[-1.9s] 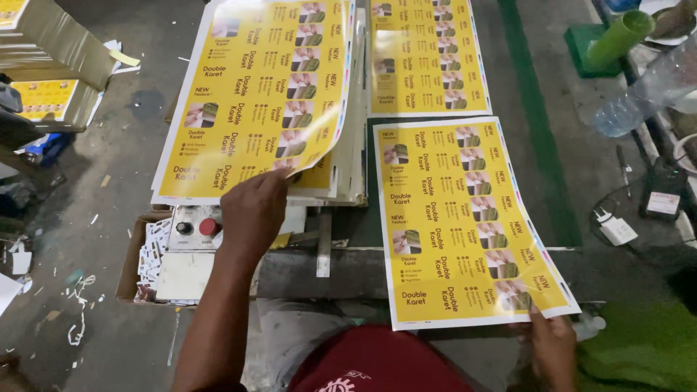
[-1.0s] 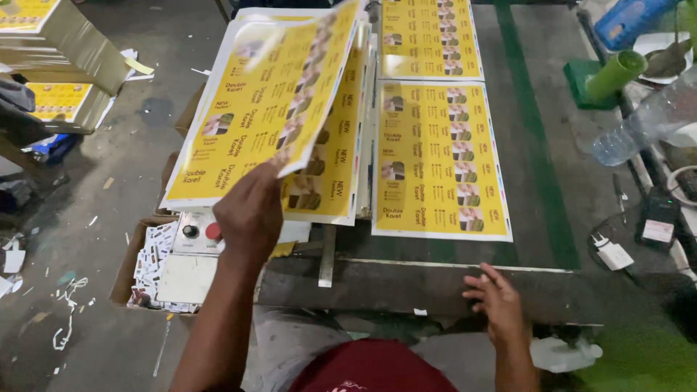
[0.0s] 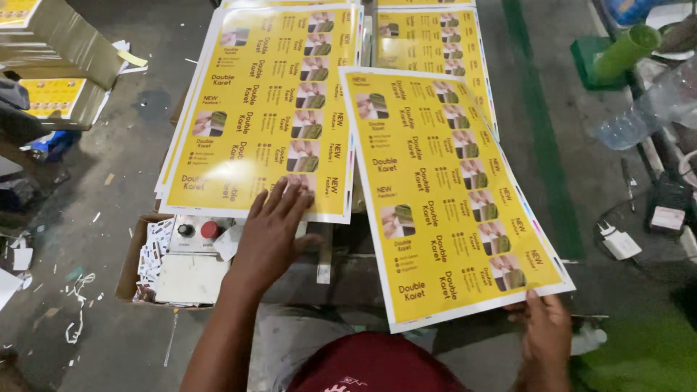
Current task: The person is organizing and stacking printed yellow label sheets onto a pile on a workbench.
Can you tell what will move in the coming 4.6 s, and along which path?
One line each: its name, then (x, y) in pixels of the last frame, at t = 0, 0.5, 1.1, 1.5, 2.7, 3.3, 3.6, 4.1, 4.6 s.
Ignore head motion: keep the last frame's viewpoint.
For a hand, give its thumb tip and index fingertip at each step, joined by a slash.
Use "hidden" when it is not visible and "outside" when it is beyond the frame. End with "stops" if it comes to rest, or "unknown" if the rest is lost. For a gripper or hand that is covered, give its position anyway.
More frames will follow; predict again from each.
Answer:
yellow printed label sheet: (446, 191) (436, 206) (405, 34) (405, 34) (405, 34) (405, 34) (405, 34) (405, 34) hidden
yellow printed label sheet: (270, 107) (269, 105) (264, 123) (369, 159) (436, 184) outside stops
yellow printed label sheet: hidden hidden hidden (240, 94) (261, 101) (331, 158) (391, 170) (456, 219) (438, 209)
yellow printed label sheet: hidden hidden hidden hidden hidden (222, 103) (222, 103) (222, 103) (251, 98)
left hand: (319, 237)/(305, 192) (289, 202)/(288, 195) (293, 225)/(295, 214) (437, 295)/(434, 261) (293, 195)/(294, 186) (405, 274)/(407, 254) (423, 299)/(422, 262) (311, 208)/(277, 169) (280, 194)/(277, 185)
right hand: (532, 294)/(528, 284) (520, 306)/(513, 304) (488, 263)/(490, 251) (448, 266)/(444, 247) (499, 269)/(496, 266) (445, 281)/(435, 268) (480, 274)/(479, 257) (532, 304)/(529, 300) (512, 298)/(509, 293)

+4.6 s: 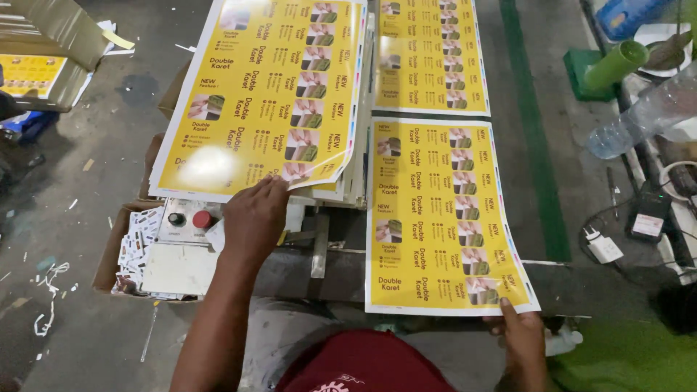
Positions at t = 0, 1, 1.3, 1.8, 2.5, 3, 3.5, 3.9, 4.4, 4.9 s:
yellow printed label sheet: (438, 212) (436, 141) (432, 103) (427, 9) (427, 9) (427, 9) (427, 9) (427, 9) hidden hidden
yellow printed label sheet: (267, 93) (272, 98) (268, 94) (312, 90) (448, 172) (436, 137) outside stops
yellow printed label sheet: hidden hidden hidden (188, 131) (188, 131) (257, 107) (251, 118) (241, 120) (325, 215) (458, 183)
yellow printed label sheet: hidden hidden hidden hidden hidden hidden hidden (169, 199) (215, 149) (255, 126)
left hand: (282, 192)/(279, 183) (289, 209)/(290, 196) (280, 206)/(283, 195) (365, 230)/(376, 202) (335, 221)/(327, 200) (303, 219)/(301, 197) (290, 197)/(272, 208) (342, 232)/(336, 229) (355, 326)/(364, 298) (250, 231)/(255, 209)
right hand: (506, 303)/(503, 298) (489, 212)/(490, 211) (478, 161)/(478, 161) (410, 243)/(406, 219) (506, 260)/(509, 251) (488, 198)/(494, 198) (473, 214)/(481, 205) (424, 267)/(419, 244) (483, 280)/(484, 262) (523, 260)/(521, 260)

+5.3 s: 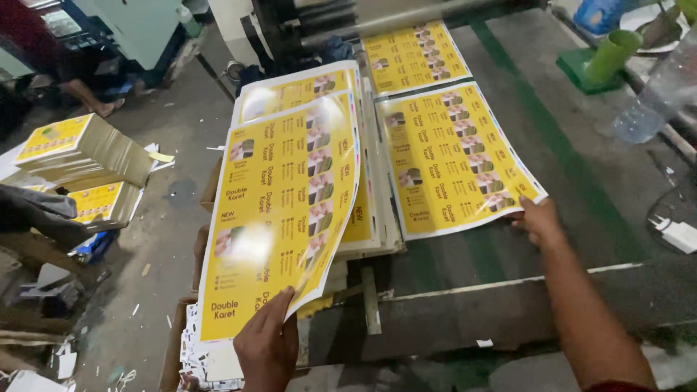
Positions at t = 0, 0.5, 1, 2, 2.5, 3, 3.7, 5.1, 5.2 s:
yellow printed label sheet: (452, 158) (418, 105) (418, 105) (418, 105) (418, 105) (418, 105) hidden hidden hidden
yellow printed label sheet: (281, 212) (379, 242) (482, 281) (459, 172) (398, 150) stops
yellow printed label sheet: (294, 93) (294, 93) (294, 93) (292, 180) (340, 247) (415, 242) (513, 206) (428, 76) (428, 76)
yellow printed label sheet: hidden hidden hidden hidden (233, 204) (233, 204) (290, 187) (405, 286) (436, 296)
left hand: (290, 317)/(289, 291) (392, 340)/(397, 321) (493, 370)/(478, 332) (333, 260)/(331, 241) (412, 336)/(408, 301) (417, 325)/(406, 290) (332, 249)/(322, 252) (491, 381)/(481, 332) (480, 370)/(469, 327)
right hand: (524, 200)/(529, 204) (477, 270)/(467, 256) (519, 323)/(507, 315) (520, 209)/(524, 206) (451, 336)/(433, 308) (543, 305)/(536, 292) (621, 298)/(620, 293) (498, 312)/(498, 290) (535, 307)/(533, 292)

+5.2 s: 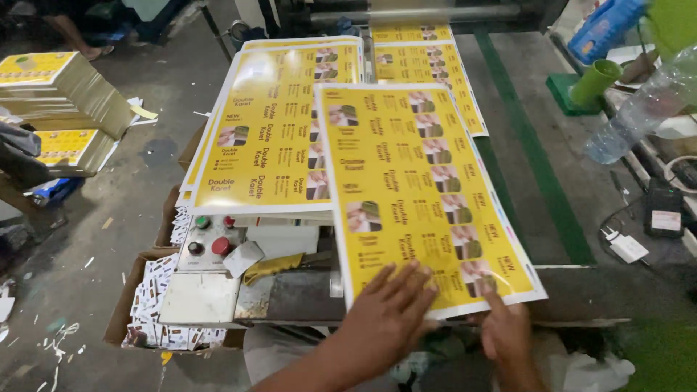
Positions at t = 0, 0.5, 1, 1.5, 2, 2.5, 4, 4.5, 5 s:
yellow printed label sheet: (419, 196) (456, 193) (444, 146) (522, 132) (522, 132) (522, 132) (522, 132) hidden hidden
yellow printed label sheet: (272, 125) (295, 122) (289, 129) (275, 142) (438, 196) (460, 214) (435, 41) stops
yellow printed label sheet: hidden hidden hidden hidden (291, 146) (291, 133) (448, 216) (472, 226) (447, 160)
left hand: (433, 324)/(430, 287) (337, 220)/(325, 194) (323, 212)/(320, 194) (276, 168)/(279, 167) (450, 327)/(451, 292) (312, 226)/(309, 202) (465, 364)/(467, 326) (304, 239)/(305, 216) (293, 221)/(296, 212)
right hand: (487, 288)/(488, 276) (509, 262)/(511, 264) (490, 220)/(506, 214) (472, 295)/(466, 277) (464, 286)/(466, 275) (523, 285)/(530, 277) (506, 310)/(499, 297) (525, 307)/(518, 301) (487, 216)/(484, 216)

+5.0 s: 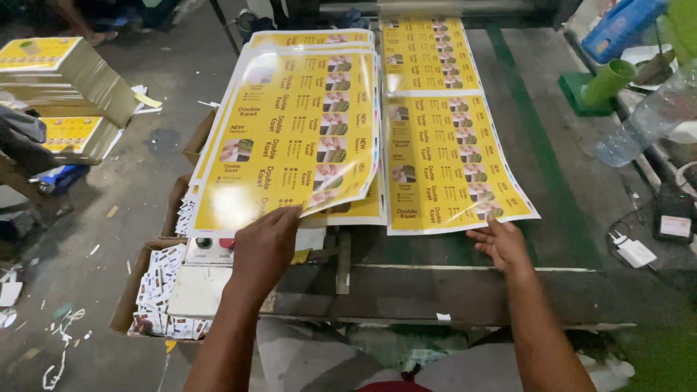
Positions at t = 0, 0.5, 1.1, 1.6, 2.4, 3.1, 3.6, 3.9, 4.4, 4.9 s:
yellow printed label sheet: (452, 161) (449, 73) (449, 73) (449, 73) (449, 73) (449, 73) hidden hidden hidden hidden
yellow printed label sheet: (294, 136) (408, 177) (492, 234) (463, 196) (449, 45) stops
yellow printed label sheet: hidden (264, 151) (264, 151) (313, 114) (368, 162) (476, 240) (460, 206) (463, 180) (452, 82) (452, 82)
yellow printed label sheet: hidden hidden hidden hidden (238, 153) (300, 141) (294, 137) (299, 125) (400, 166) (473, 223)
yellow printed label sheet: hidden hidden hidden hidden hidden hidden hidden (336, 175) (336, 175) (307, 140)
left hand: (297, 218)/(300, 210) (408, 282)/(413, 257) (349, 242)/(331, 201) (328, 206)/(322, 201) (408, 270)/(413, 247) (321, 256)/(310, 223) (304, 239)/(297, 229) (267, 188)/(268, 188) (424, 273)/(425, 252) (348, 267)/(332, 226)
right hand: (491, 218)/(488, 218) (432, 292)/(422, 272) (537, 336)/(530, 332) (503, 282)/(501, 282) (444, 299)/(436, 276) (544, 329)/(546, 312) (521, 284)/(520, 280) (521, 260)/(513, 256) (448, 285)/(436, 267) (571, 304)/(569, 297)

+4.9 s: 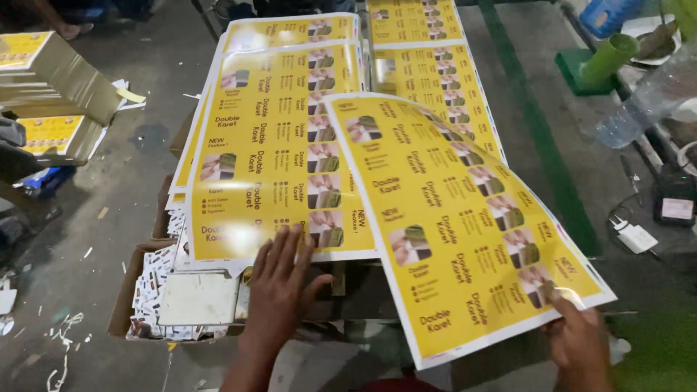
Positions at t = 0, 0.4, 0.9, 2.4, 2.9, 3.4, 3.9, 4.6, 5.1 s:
yellow printed label sheet: (457, 223) (490, 240) (454, 197) (424, 75) (424, 75) (424, 75) (424, 75) hidden hidden
yellow printed label sheet: (278, 147) (273, 131) (285, 138) (475, 237) (464, 212) (390, 89) stops
yellow printed label sheet: hidden hidden hidden (275, 151) (283, 150) (283, 172) (417, 206) (469, 234) (449, 191)
left hand: (330, 276)/(310, 237) (275, 221)/(275, 209) (285, 235)/(288, 220) (284, 254)/(283, 219) (282, 250)/(282, 222) (291, 279)/(302, 245) (446, 339)/(445, 301) (294, 224)/(292, 196) (286, 219)/(284, 210)
right hand: (558, 296)/(556, 289) (587, 324)/(585, 324) (505, 274)/(504, 263) (558, 331)/(562, 307) (518, 298)/(510, 303) (502, 267)/(504, 253) (492, 291)/(488, 273) (548, 336)/(546, 330) (512, 270)/(509, 267)

